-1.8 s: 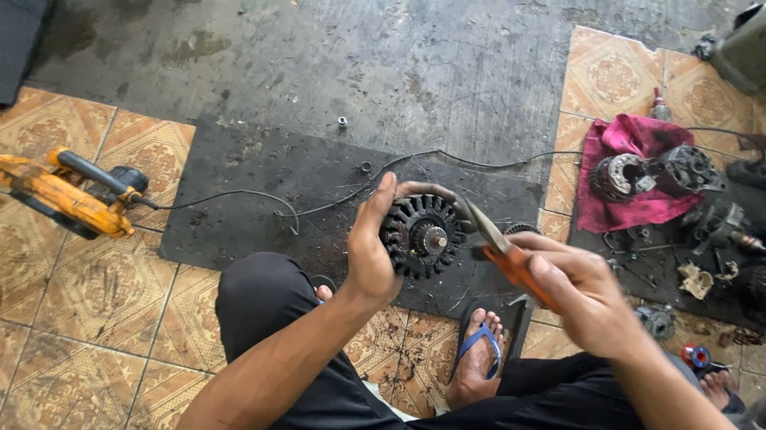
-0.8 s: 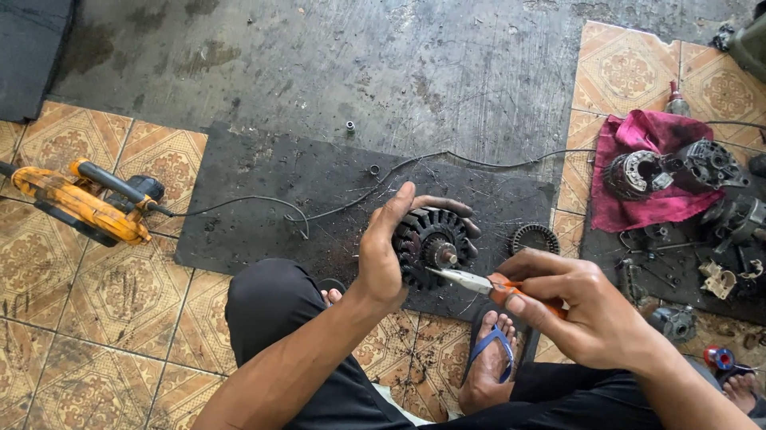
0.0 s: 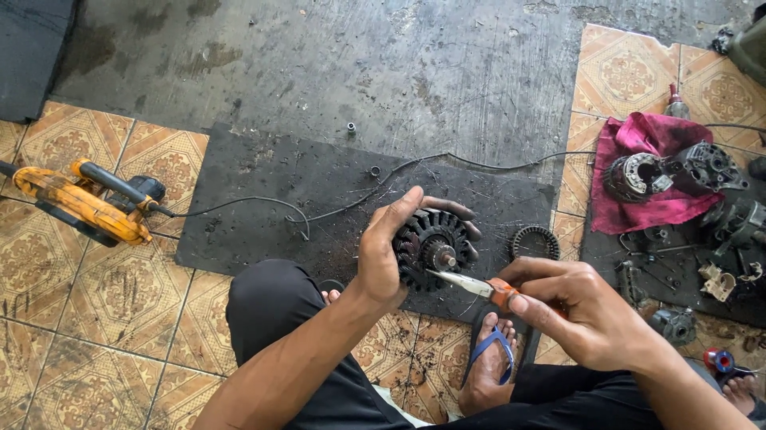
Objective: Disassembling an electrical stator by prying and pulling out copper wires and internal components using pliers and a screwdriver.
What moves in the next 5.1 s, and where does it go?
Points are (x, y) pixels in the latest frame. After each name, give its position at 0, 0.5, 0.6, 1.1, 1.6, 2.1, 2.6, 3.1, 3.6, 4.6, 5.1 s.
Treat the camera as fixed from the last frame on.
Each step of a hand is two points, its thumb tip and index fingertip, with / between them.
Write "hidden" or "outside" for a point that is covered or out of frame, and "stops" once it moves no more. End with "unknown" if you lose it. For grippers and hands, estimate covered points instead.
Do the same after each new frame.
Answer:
black slotted motor core with shaft: (431, 248) (424, 257) (422, 261) (415, 258) (424, 237) (450, 238) (510, 269) (494, 247) (496, 231) (620, 239) (553, 222)
orange-handled needle-nose pliers: (498, 291) (487, 304) (484, 305) (475, 299) (490, 299) (540, 275) (623, 286) (661, 248) (733, 216) outside outside
left hand: (417, 191)/(471, 216) (414, 212)/(457, 225) (413, 217)/(454, 229) (410, 216)/(448, 222) (404, 194)/(440, 200) (416, 194)/(428, 203) (530, 310)/(543, 247) (460, 259)/(528, 237) (482, 240)/(483, 221) (506, 269)/(502, 217) (542, 292)/(539, 189)
right hand: (512, 303)/(502, 320) (499, 311)/(506, 332) (496, 313)/(505, 336) (486, 294)/(467, 320) (461, 319)/(492, 323) (507, 285)/(533, 288) (571, 281)/(604, 304) (614, 245)/(606, 254) (687, 226)/(674, 242) (735, 234)/(709, 247) outside/(754, 253)

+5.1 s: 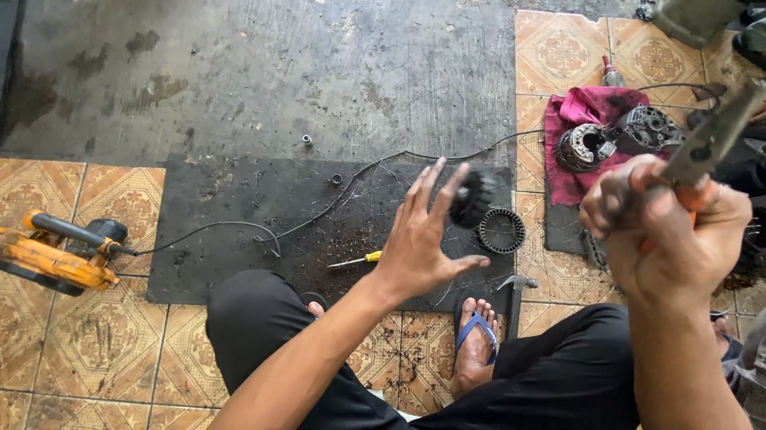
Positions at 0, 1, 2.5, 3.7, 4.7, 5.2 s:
black slotted motor core with shaft: (470, 198) (449, 238) (396, 235) (410, 241) (418, 239) (510, 178)
orange-handled needle-nose pliers: (691, 179) (715, 179) (479, 229) (547, 186) (610, 185) (610, 164)
left hand: (489, 268)/(464, 171) (457, 259)/(461, 198) (425, 247)/(375, 190) (431, 270)/(420, 201) (435, 279)/(411, 208) (408, 295)/(402, 221)
right hand: (646, 194)/(637, 198) (755, 167)/(738, 169) (480, 233)/(478, 253) (565, 194)/(558, 232) (641, 194)/(598, 216) (616, 164)/(586, 203)

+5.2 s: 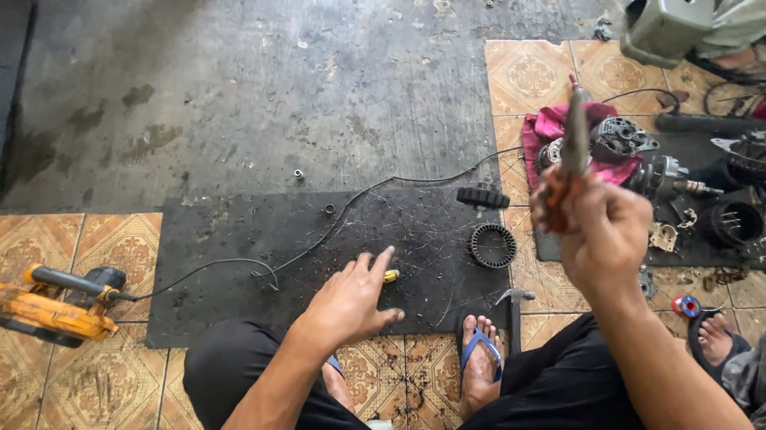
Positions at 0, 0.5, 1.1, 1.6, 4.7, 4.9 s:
black slotted motor core with shaft: (482, 197) (472, 187) (446, 231) (445, 247) (413, 259) (410, 267)
orange-handled needle-nose pliers: (569, 177) (642, 145) (603, 166) (667, 165) hidden outside
left hand: (403, 317)/(391, 245) (406, 315)/(393, 250) (409, 307)/(393, 248) (413, 306)/(394, 248) (436, 264)/(418, 256) (434, 260)/(416, 260)
right hand: (573, 177)/(553, 214) (621, 152)/(603, 179) (620, 160)/(595, 178) (661, 173)/(628, 182) unknown

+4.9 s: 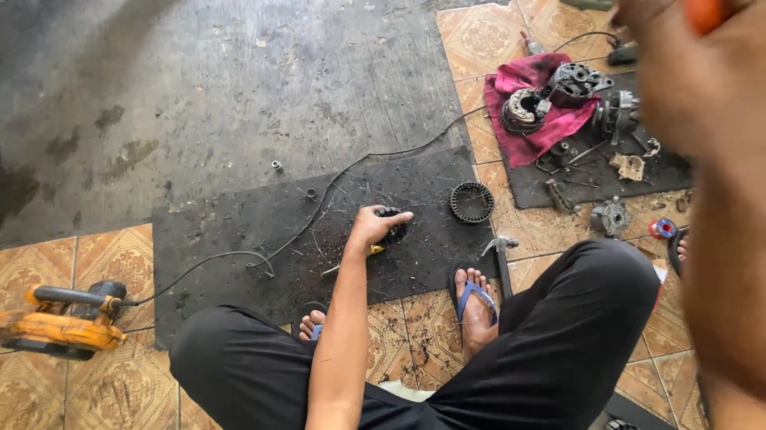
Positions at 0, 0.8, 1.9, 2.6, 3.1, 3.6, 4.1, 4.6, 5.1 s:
black slotted motor core with shaft: (390, 226) (390, 214) (317, 210) (322, 227) (348, 239) (360, 223) (394, 174) (385, 199) (395, 223)
orange-handled needle-nose pliers: (704, 12) (526, 79) (443, 150) (440, 144) (380, 198) (408, 176) (433, 142) (511, 104) (559, 103)
left hand: (412, 216)/(395, 219) (413, 200)/(397, 204) (238, 197)/(288, 178) (250, 196)/(281, 187) (294, 210)/(302, 200) (349, 199)/(346, 198) (361, 208)/(324, 170) (369, 224)/(345, 192) (383, 250)/(364, 224)
right hand: outside/(632, 10) (516, 77)/(523, 120) (447, 143)/(457, 176) (454, 142)/(445, 165) (384, 199)/(371, 218) (408, 177)/(400, 196) (435, 141)/(428, 163) (522, 111)/(507, 128) (575, 120)/(540, 118)

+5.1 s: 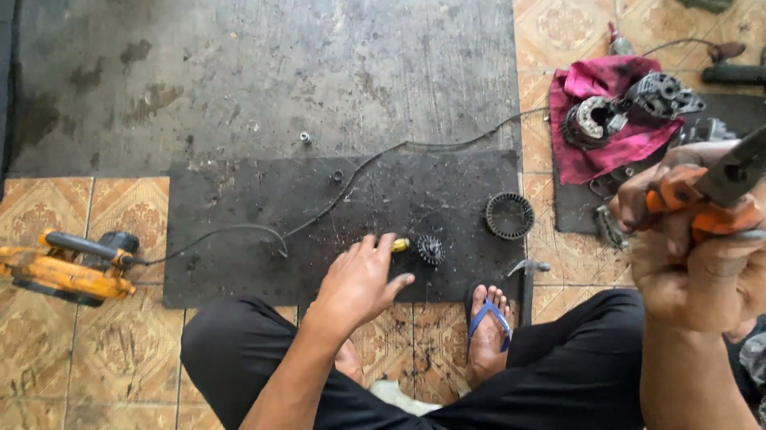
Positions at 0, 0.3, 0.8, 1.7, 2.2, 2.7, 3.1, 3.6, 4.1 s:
black slotted motor core with shaft: (430, 248) (433, 253) (435, 252) (450, 219) (445, 203) (425, 214) (419, 232) (380, 216) (417, 221)
orange-handled needle-nose pliers: (706, 197) (689, 166) (682, 128) (657, 143) (629, 137) (605, 134) (597, 116) (509, 162) (460, 194)
left hand: (411, 278)/(393, 241) (440, 278)/(429, 251) (429, 254)/(428, 253) (443, 222)/(451, 205) (448, 202)/(436, 192) (440, 203)/(415, 197) (407, 211)/(397, 206) (361, 176)/(384, 183) (401, 189)/(422, 207)
right hand: (737, 244)/(660, 197) (731, 200)/(663, 203) (707, 141)/(669, 173) (684, 146)/(624, 188) (647, 139)/(597, 192) (614, 137)/(583, 188) (626, 108)/(574, 122) (506, 172)/(476, 170) (433, 227)/(434, 218)

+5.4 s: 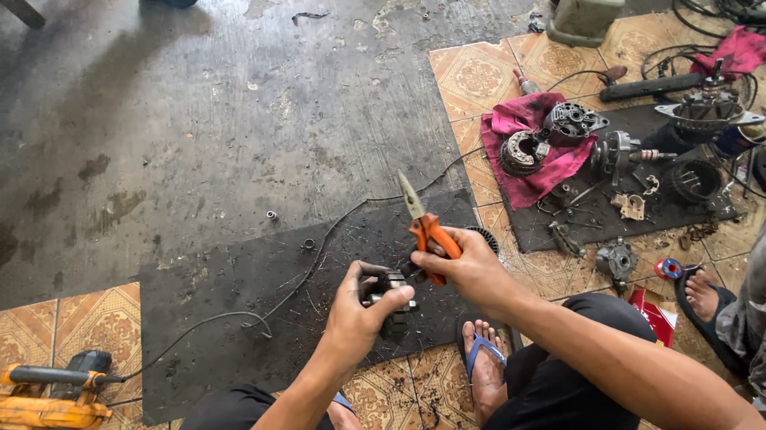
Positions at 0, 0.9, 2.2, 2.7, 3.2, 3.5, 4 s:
black slotted motor core with shaft: (389, 296) (413, 295) (369, 272) (368, 264) (348, 250) (373, 260) (402, 254)
orange-handled needle-nose pliers: (425, 226) (479, 209) (424, 254) (430, 260) (456, 241) (450, 250) (465, 236)
left hand: (408, 288)/(389, 279) (427, 319)/(409, 259) (394, 297)/(354, 233) (392, 291)/(354, 229) (388, 283)/(329, 225) (410, 289)/(368, 235) (407, 298)/(366, 228)
right hand: (411, 256)/(413, 249) (453, 253)/(489, 257) (426, 268)/(435, 278) (436, 273)/(439, 286) (467, 251)/(452, 271) (466, 262)/(441, 273) (479, 249)/(452, 257)

